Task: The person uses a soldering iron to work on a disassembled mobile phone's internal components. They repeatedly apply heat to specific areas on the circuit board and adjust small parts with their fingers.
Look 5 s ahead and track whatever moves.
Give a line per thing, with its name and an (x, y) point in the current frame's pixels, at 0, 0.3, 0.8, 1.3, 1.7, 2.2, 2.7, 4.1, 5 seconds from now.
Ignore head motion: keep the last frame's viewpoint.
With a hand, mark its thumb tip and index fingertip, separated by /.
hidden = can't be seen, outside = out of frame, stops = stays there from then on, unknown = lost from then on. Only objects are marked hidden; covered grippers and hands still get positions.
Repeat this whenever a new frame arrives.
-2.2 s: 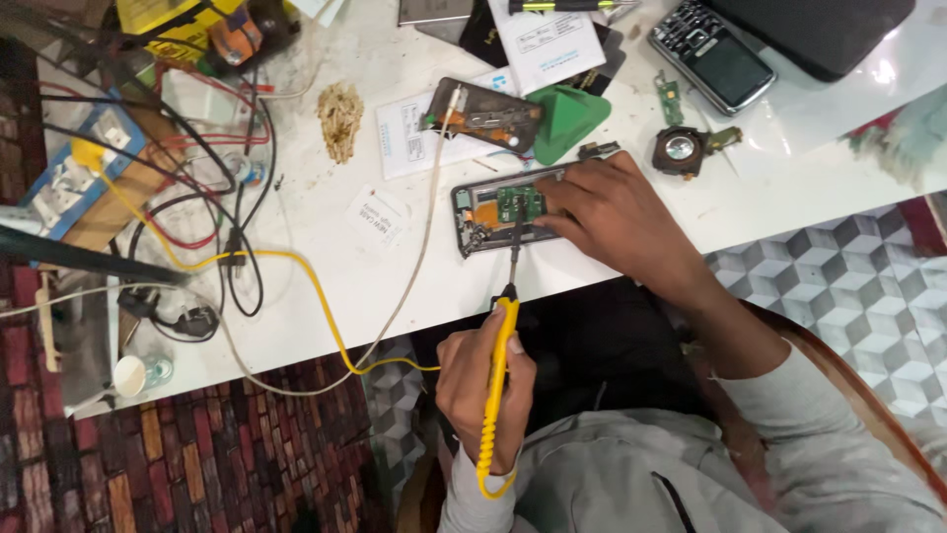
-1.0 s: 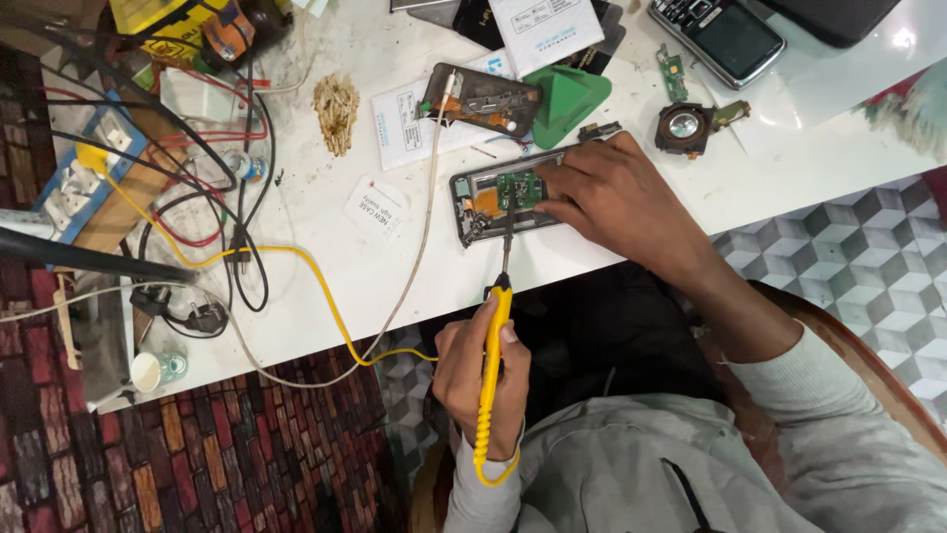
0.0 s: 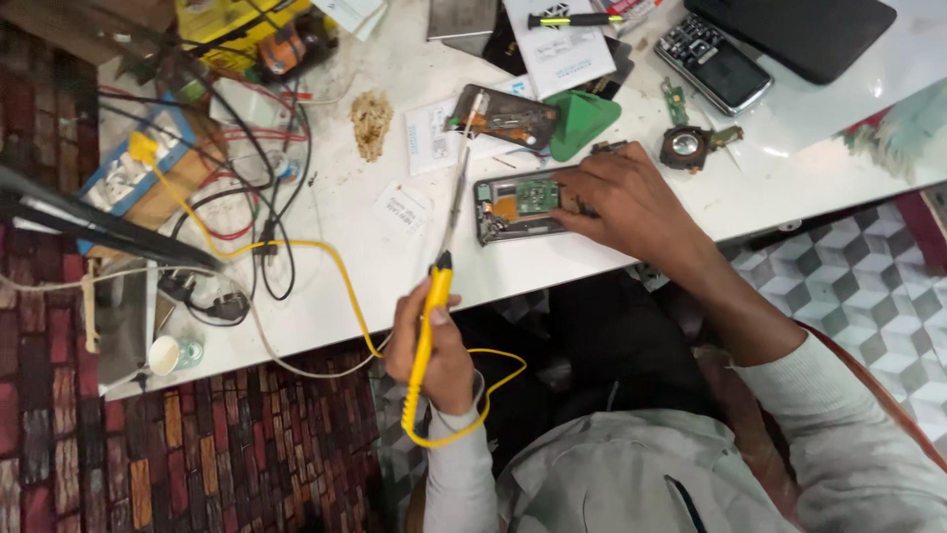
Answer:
yellow soldering iron: (436, 293) (387, 276) (390, 270) (384, 275) (379, 272) (375, 275) (379, 273) (377, 274) (394, 295)
small square green circuit board: (539, 195) (511, 206) (439, 190) stops
black speaker module with round centre: (684, 147) (684, 147) (684, 147) (684, 147) (684, 147) (684, 147) (657, 143) (603, 235) (558, 194)
left hand: (434, 304)/(425, 279) (384, 288)/(374, 263) (389, 282)/(377, 260) (382, 283)/(372, 264) (374, 282)/(361, 265) (371, 288)/(358, 268) (373, 283)/(362, 266) (372, 283)/(362, 266) (383, 305)/(379, 284)
right hand: (557, 220)/(554, 180) (536, 224)/(533, 186) (462, 202)/(458, 173) (480, 215)/(472, 176) (660, 249)/(669, 241) (681, 240)/(696, 237) (650, 180)/(666, 116) (606, 273)/(601, 206) (555, 229)/(547, 160)

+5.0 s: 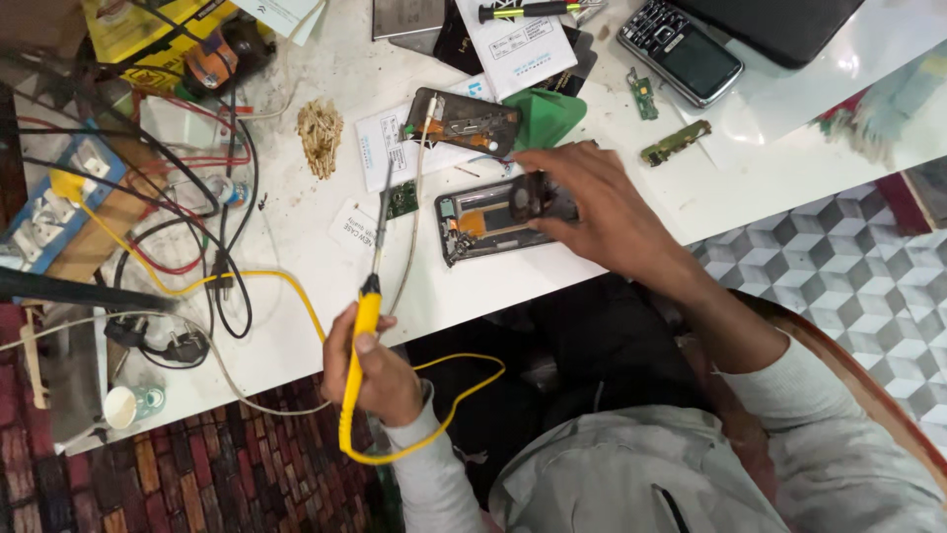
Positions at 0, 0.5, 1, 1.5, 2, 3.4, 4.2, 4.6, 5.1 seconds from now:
yellow soldering iron: (365, 315) (385, 362) (388, 372) (439, 376) (463, 366) (476, 373) (471, 375) (477, 375) (479, 369)
black speaker module with round centre: (533, 195) (526, 209) (522, 211) (515, 207) (510, 212) (511, 218) stops
left hand: (355, 329)/(348, 303) (381, 374)/(370, 349) (383, 388)/(374, 359) (438, 387)/(429, 367) (465, 375)/(454, 355) (476, 383)/(468, 362) (471, 385)/(463, 370) (480, 384)/(471, 368) (483, 379)/(473, 361)
right hand: (532, 231)/(518, 159) (557, 246)/(564, 185) (553, 231)/(511, 190) (538, 239)/(508, 181) (534, 245)/(507, 188) (538, 250)/(509, 199) stops

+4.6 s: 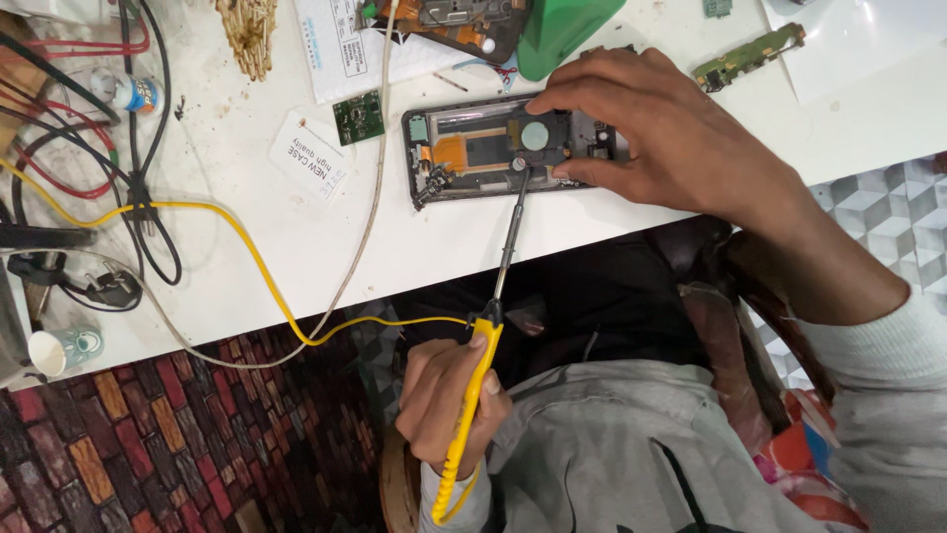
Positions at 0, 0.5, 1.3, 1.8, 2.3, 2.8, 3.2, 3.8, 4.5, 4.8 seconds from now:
yellow soldering iron: (484, 343) (486, 339) (486, 341) (422, 359) (229, 186) (234, 162) (237, 160) (197, 155) (216, 160) (266, 152)
black speaker module with round centre: (536, 136) (534, 136) (533, 133) (531, 129) (537, 113) (541, 112) stops
left hand: (486, 354)/(476, 335) (490, 350)/(479, 330) (492, 354)/(480, 332) (422, 381)/(404, 347) (245, 199)/(203, 162) (246, 170)/(211, 137) (243, 166)/(210, 131) (191, 161)/(198, 134) (223, 166)/(197, 135) (286, 175)/(253, 125)
right hand: (565, 183)/(538, 105) (564, 183)/(537, 105) (565, 177)/(535, 98) (564, 172)/(537, 94) (572, 162)/(549, 77) stops

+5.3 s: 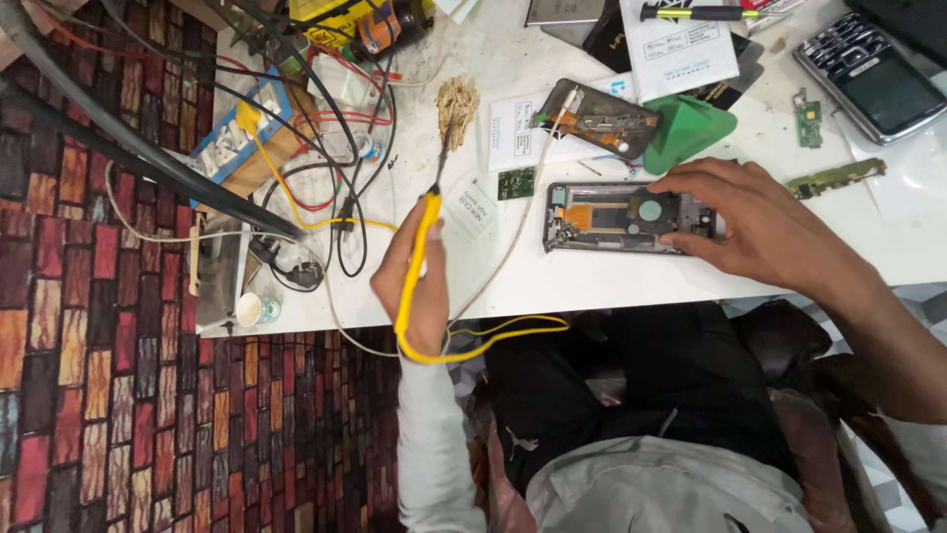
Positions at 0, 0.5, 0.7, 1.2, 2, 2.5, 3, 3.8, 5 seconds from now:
yellow soldering iron: (428, 216) (548, 372) (568, 375) (584, 368) stops
left hand: (432, 230)/(420, 202) (543, 388)/(536, 359) (566, 395)/(560, 365) (580, 383)/(576, 354) (580, 376)/(572, 350) stops

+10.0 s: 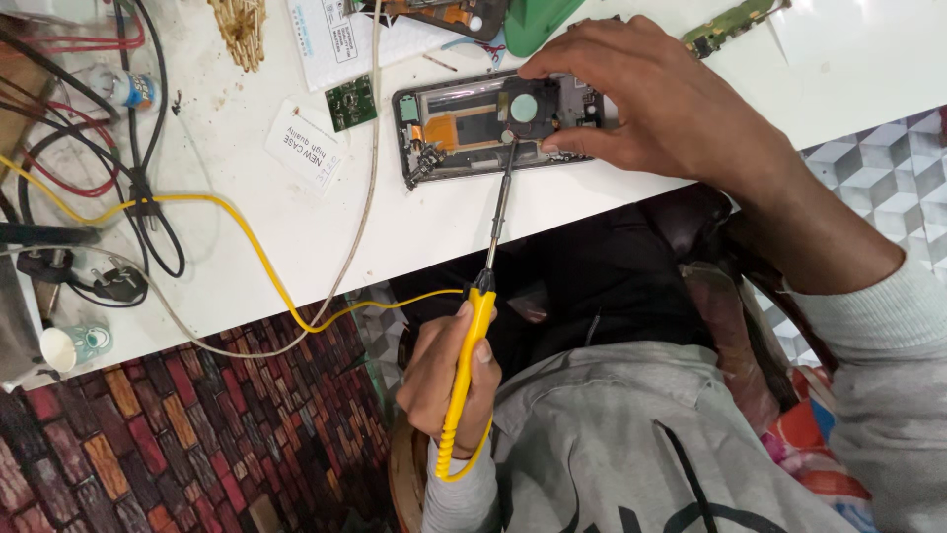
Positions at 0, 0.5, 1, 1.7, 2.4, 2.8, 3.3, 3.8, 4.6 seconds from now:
yellow soldering iron: (479, 312) (482, 315) (481, 313) (480, 313) (475, 314) (480, 316) (482, 313) (481, 314) (304, 279)
black speaker module with round centre: (524, 108) (526, 107) (522, 107) (524, 106) (524, 104) (523, 104) (525, 104) (522, 102) (463, 112)
left hand: (478, 325)/(462, 299) (478, 329)/(466, 304) (480, 324)/(465, 300) (480, 326)/(464, 300) (469, 330)/(456, 308) (477, 335)/(461, 308) (479, 327)/(465, 304) (478, 330)/(465, 305) (305, 302)/(283, 261)
right hand: (554, 154)/(530, 72) (555, 154)/(532, 70) (555, 152)/(531, 70) (556, 150)/(533, 66) (553, 149)/(533, 63) (552, 147)/(531, 64) (556, 147)/(533, 65) (556, 148)/(535, 64) (545, 289)/(530, 284)

